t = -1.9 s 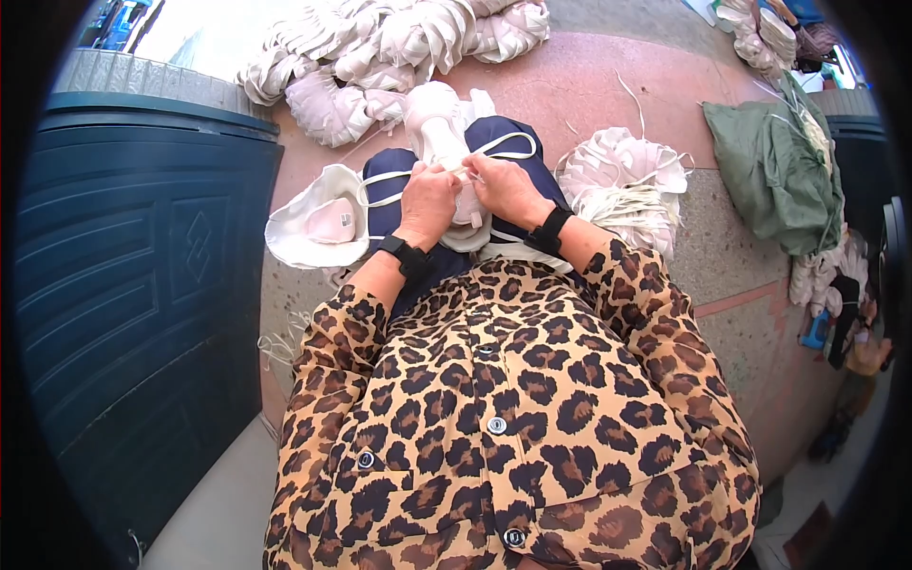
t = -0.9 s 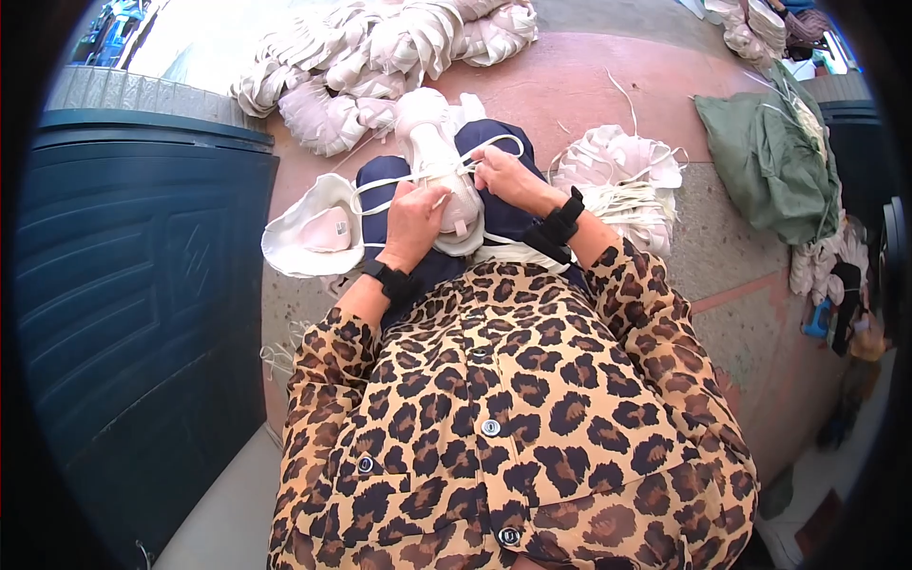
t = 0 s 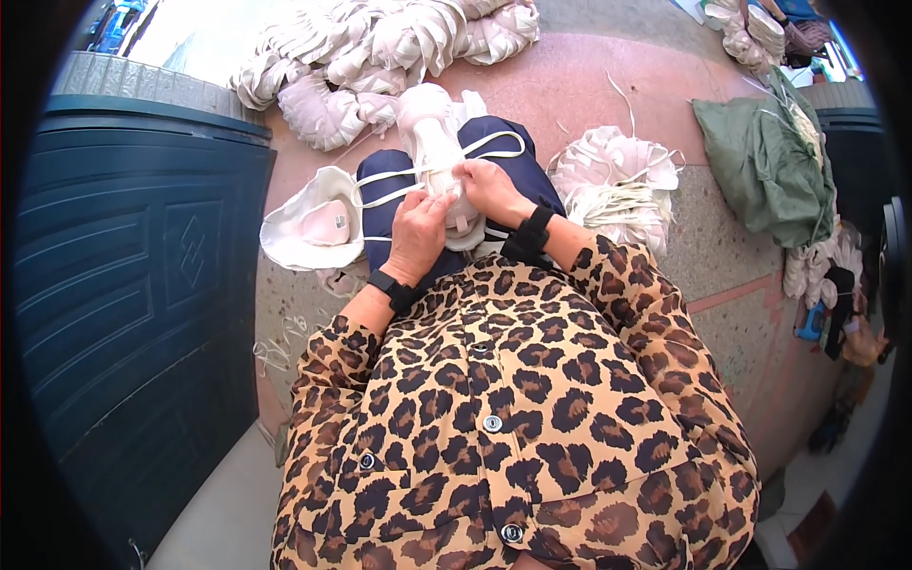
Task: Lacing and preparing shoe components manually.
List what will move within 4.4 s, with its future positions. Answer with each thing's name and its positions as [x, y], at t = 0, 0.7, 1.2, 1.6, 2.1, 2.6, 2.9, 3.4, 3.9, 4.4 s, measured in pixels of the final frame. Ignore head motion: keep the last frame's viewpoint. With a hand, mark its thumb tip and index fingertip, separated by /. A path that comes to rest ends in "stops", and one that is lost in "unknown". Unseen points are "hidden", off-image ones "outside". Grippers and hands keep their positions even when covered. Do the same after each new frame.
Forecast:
white shoelace: [445, 167] [427, 176] [449, 175] [447, 168] [445, 170] [433, 178] [428, 178] [433, 178] [442, 180] [450, 183]
left hand: [443, 207]/[450, 197] [384, 190]/[381, 189] [355, 202]/[357, 196] [433, 194]/[424, 186] [444, 207]/[452, 200] [302, 233]/[316, 243] [187, 266]/[207, 273] [351, 164]/[357, 165] [406, 161]/[397, 156] [397, 165]/[401, 183]
right hand: [459, 176]/[456, 174] [459, 180]/[453, 176] [597, 128]/[594, 130] [473, 138]/[460, 132] [485, 142]/[483, 137] [487, 139]/[489, 138] [475, 171]/[474, 168] [494, 197]/[496, 196] [503, 189]/[507, 188] [627, 148]/[631, 142]

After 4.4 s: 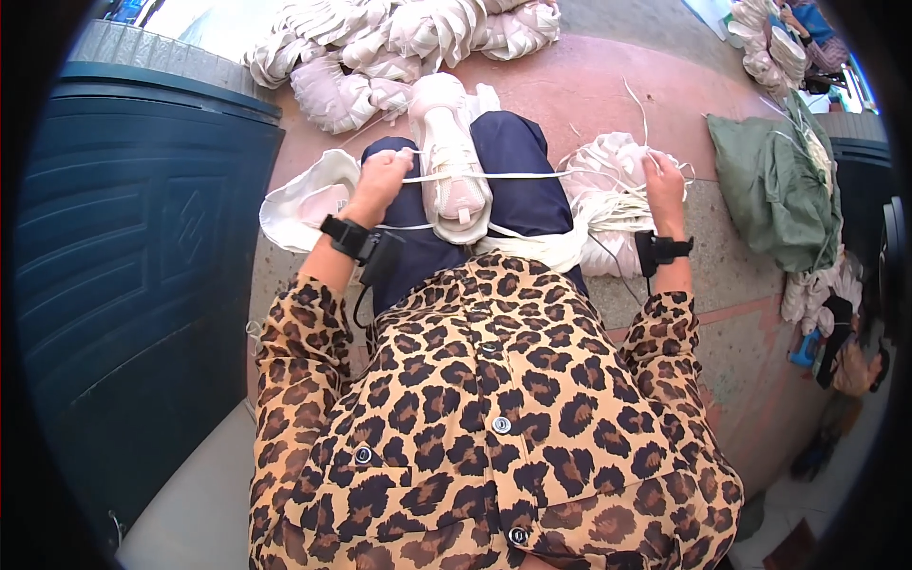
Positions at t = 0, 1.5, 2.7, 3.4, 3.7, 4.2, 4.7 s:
white shoelace: [459, 175] [463, 163] [432, 176] [450, 173] stops
left hand: [406, 153]/[408, 172] [461, 169]/[459, 159] [221, 175]/[233, 168] [421, 188]/[420, 187] [418, 194]/[419, 195] [424, 185]/[422, 189] [437, 197]/[425, 189]
right hand: [641, 156]/[645, 151] [464, 164]/[455, 159] [481, 170]/[486, 166] [503, 165]/[504, 168] [500, 169]/[498, 169] [494, 174]/[490, 172] [498, 180]/[498, 176]

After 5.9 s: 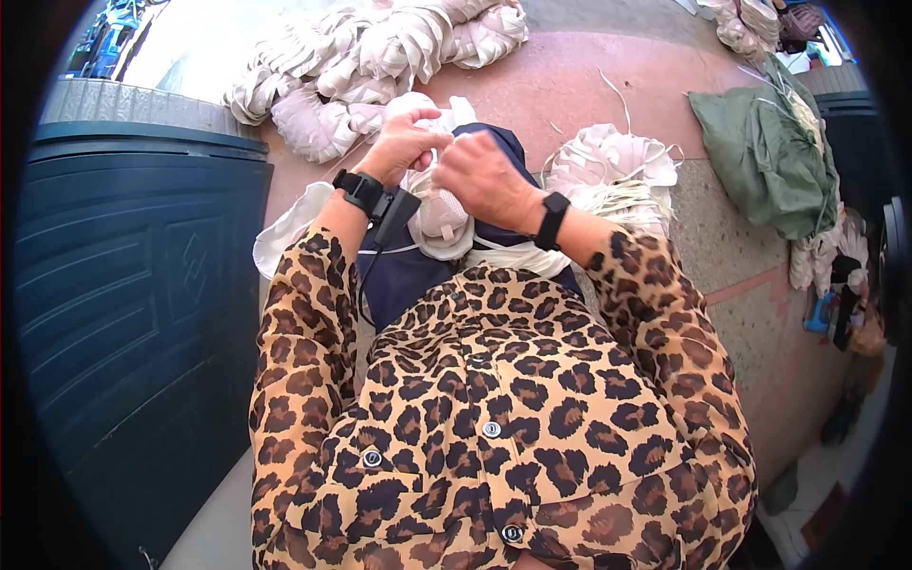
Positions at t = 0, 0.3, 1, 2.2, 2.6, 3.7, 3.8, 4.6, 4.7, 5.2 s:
pale pink shoe upper: [439, 197] [439, 199] [427, 192] [425, 200] [433, 197] [431, 195] [431, 196] [427, 204] [425, 205] [411, 195]
white shoelace: [430, 177] [512, 137] [445, 185] [426, 193] [433, 192] [432, 191] [431, 192] [429, 179] [425, 175] [419, 188]
left hand: [451, 136]/[442, 117] [457, 161]/[454, 144] [393, 201]/[388, 197] [288, 165]/[301, 166] [404, 220]/[406, 220] [416, 217]/[413, 214] [418, 218]/[415, 215] [422, 174]/[422, 176] [418, 148]/[418, 149] [267, 258]/[247, 250]
right hand: [450, 176]/[448, 172] [661, 7]/[654, 8] [427, 210]/[430, 210] [511, 143]/[504, 144] [487, 192]/[491, 196] [478, 200]/[479, 196] [477, 201]/[478, 197] [442, 165]/[446, 167] [430, 139]/[437, 144] [481, 233]/[493, 227]

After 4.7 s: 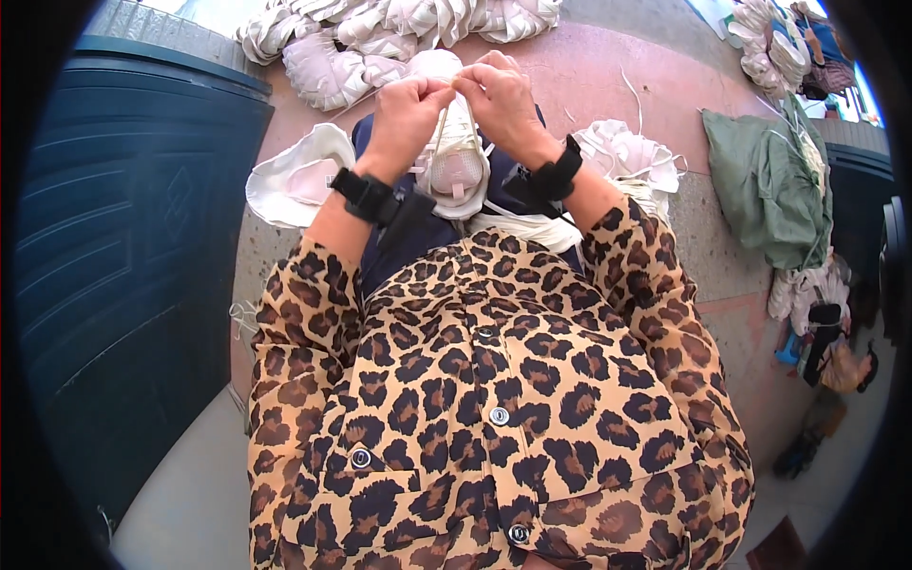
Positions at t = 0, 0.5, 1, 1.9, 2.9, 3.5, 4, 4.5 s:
pale pink shoe upper: [453, 154] [440, 140] [440, 140] [440, 140] hidden hidden hidden hidden
pale pink shoe upper: [301, 178] [304, 179] [293, 172] [288, 151] [470, 129] [462, 140] [471, 140] [482, 133]
white shoelace: hidden hidden [557, 2] hidden [551, 169] [534, 155] [515, 140] [561, 175]
left hand: [446, 99]/[445, 101] [257, 196]/[236, 186] [247, 174]/[244, 173] [300, 160]/[308, 160] [458, 222]/[465, 194] [450, 213]/[466, 198] [458, 210]/[468, 200] [456, 149]/[472, 161]
right hand: [461, 92]/[466, 99] [490, 201]/[503, 197] [597, 44]/[567, 34] [353, 179]/[373, 178] [562, 111]/[551, 115] [488, 181]/[507, 168] [536, 92]/[525, 118] [464, 189]/[450, 201]

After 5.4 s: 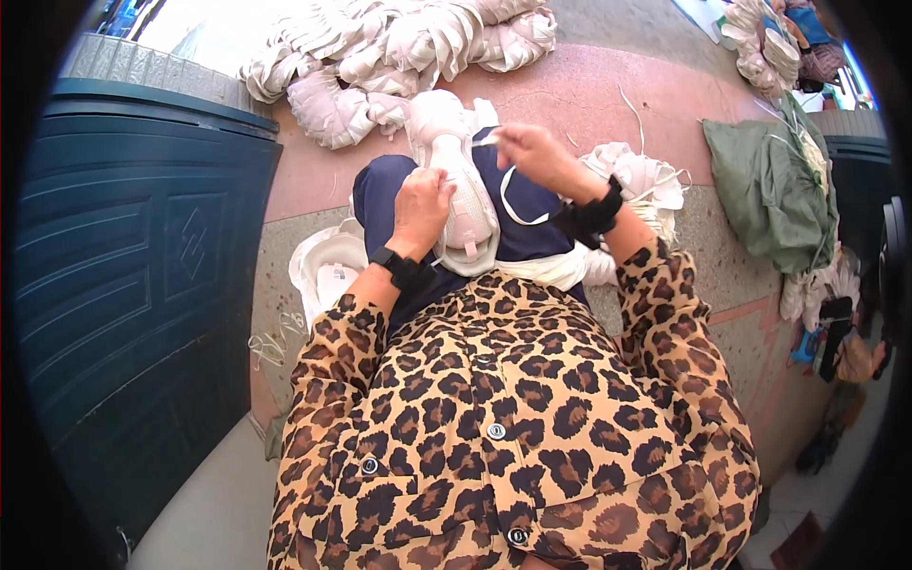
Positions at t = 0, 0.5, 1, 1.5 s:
white shoelace: [506, 188] [532, 161] stops
right hand: [498, 137]/[491, 140] [473, 177]/[474, 176] [474, 171]/[478, 172] [466, 175]/[463, 171]

